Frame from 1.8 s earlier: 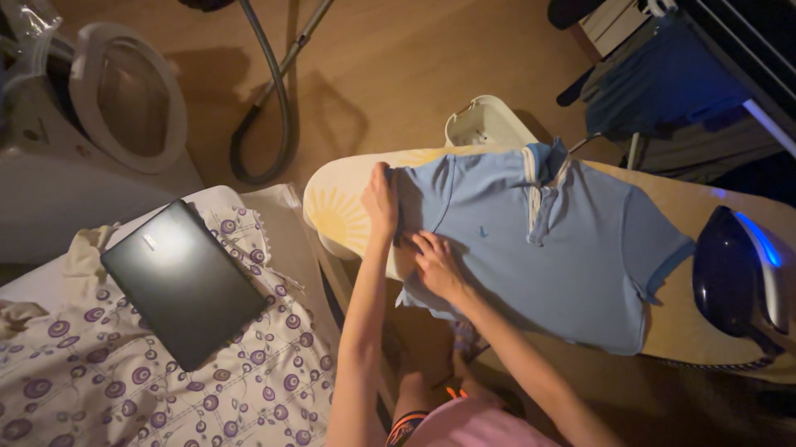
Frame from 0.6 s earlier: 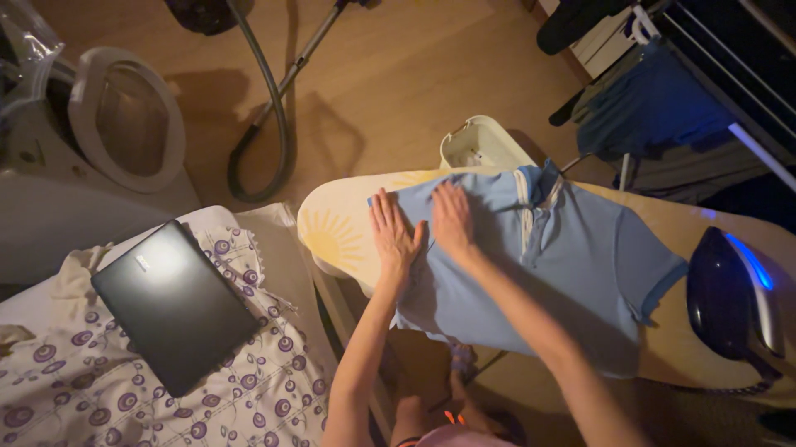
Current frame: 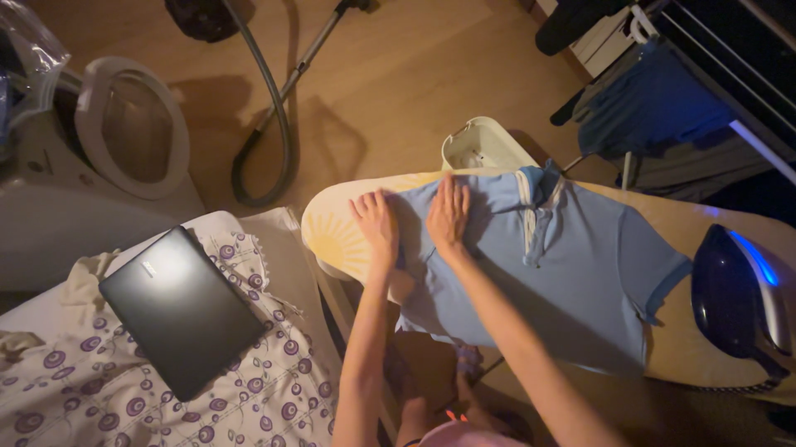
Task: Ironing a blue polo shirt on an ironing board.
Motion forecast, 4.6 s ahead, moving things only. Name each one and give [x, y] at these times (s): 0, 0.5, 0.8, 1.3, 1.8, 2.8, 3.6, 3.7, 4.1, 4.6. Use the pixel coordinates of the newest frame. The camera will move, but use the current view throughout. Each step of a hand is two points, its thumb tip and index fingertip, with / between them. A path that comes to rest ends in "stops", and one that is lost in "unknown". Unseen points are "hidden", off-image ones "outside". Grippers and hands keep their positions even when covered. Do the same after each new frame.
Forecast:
blue polo shirt: [529, 271] [531, 270] [534, 271] [537, 275] [536, 274] [515, 273] [520, 257] [518, 256] [506, 255] [512, 246]
dark blue steam iron: [736, 296] [736, 296] [736, 296] [736, 296] [736, 296] [724, 298] [449, 248] [448, 244] [455, 243] [442, 220]
left hand: [388, 202]/[377, 183] [404, 216]/[394, 195] [419, 230]/[397, 207] [418, 232]/[388, 210] [418, 232]/[387, 211] [600, 324]/[597, 317] [394, 248]/[385, 254] [391, 248]/[384, 254] [376, 197]/[351, 185] [375, 187]/[366, 187]
right hand: [433, 197]/[444, 178] [424, 198]/[444, 171] [432, 203]/[437, 188] [428, 203]/[456, 175] [429, 206]/[443, 180] [716, 282]/[722, 290] [431, 225]/[452, 240] [432, 221]/[450, 234] [441, 221]/[460, 237] [429, 200]/[449, 214]

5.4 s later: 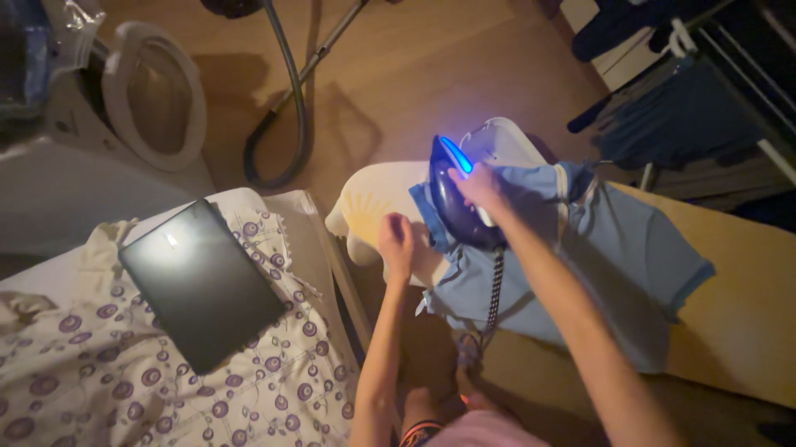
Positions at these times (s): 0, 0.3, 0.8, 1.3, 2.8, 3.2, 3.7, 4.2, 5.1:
blue polo shirt: [553, 261] [555, 271] [558, 270] [562, 270] [529, 268] [530, 301] [531, 310] [509, 318] [465, 280]
dark blue steam iron: [464, 195] [500, 225] [491, 262] [477, 234] [768, 327] stops
left hand: [402, 220]/[400, 219] [439, 256]/[427, 254] [429, 261]/[418, 256] [428, 263]/[420, 257] [468, 180]/[467, 175] [446, 236]/[450, 228] [528, 307]/[507, 300] [507, 333]/[502, 316] [578, 191]/[586, 173]
right hand: [450, 171]/[466, 187] [485, 205]/[500, 220] [469, 249]/[484, 246] [455, 216]/[471, 226] [632, 223]/[638, 218] [658, 277]/[661, 272] [556, 336]/[576, 328] [613, 393]/[624, 375] [643, 271]/[637, 271]

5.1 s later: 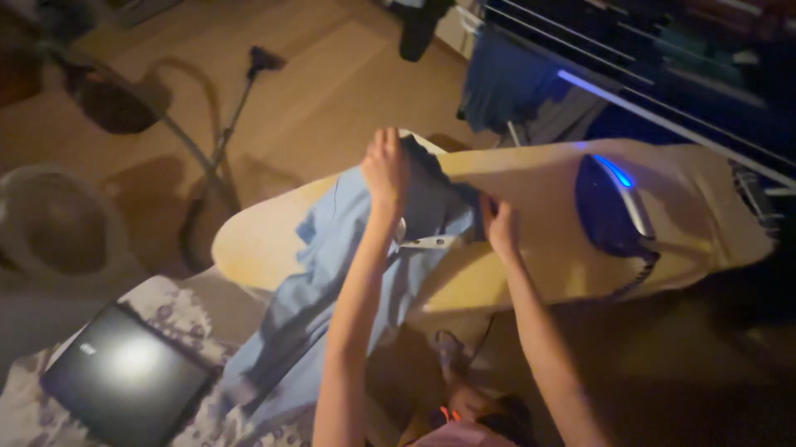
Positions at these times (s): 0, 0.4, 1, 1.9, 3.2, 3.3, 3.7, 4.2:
blue polo shirt: [354, 261] [381, 246] [383, 249] [382, 222] [382, 218] [380, 219] [385, 219] [365, 245]
dark blue steam iron: [613, 207] [613, 207] [596, 207] [524, 238] [516, 247] [521, 261] [562, 224] [570, 223]
left hand: [395, 149]/[392, 133] [483, 253]/[478, 229] [467, 260]/[468, 249] [410, 162]/[409, 158] [409, 160]/[407, 158] [407, 161]/[404, 161] [394, 169]/[390, 167] [319, 234]/[311, 224]
right hand: [483, 195]/[483, 197] [490, 213]/[499, 217] [582, 186]/[598, 197] [511, 221]/[531, 216] [503, 225]/[518, 218] [512, 237]/[530, 229] [548, 202]/[574, 188] [436, 212]/[433, 203]

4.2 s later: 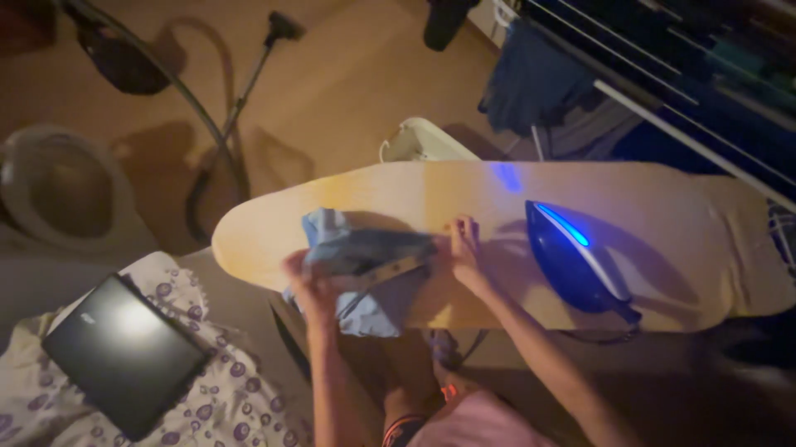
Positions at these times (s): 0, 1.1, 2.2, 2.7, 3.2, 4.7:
blue polo shirt: [363, 273] [385, 244] [386, 256] [393, 255] [402, 251] [390, 263]
dark blue steam iron: [576, 261] [576, 261] [516, 291] [501, 243] [508, 224] [580, 224]
left hand: [315, 263]/[308, 251] [472, 178]/[465, 175] [431, 165]/[427, 159] [431, 161]/[426, 160] [432, 160]/[430, 155] [379, 195]/[382, 200]
right hand: [440, 241]/[438, 230] [488, 295]/[493, 288] [502, 273]/[525, 272] [482, 219]/[500, 218] [493, 200]/[514, 198] [465, 307]/[461, 310]

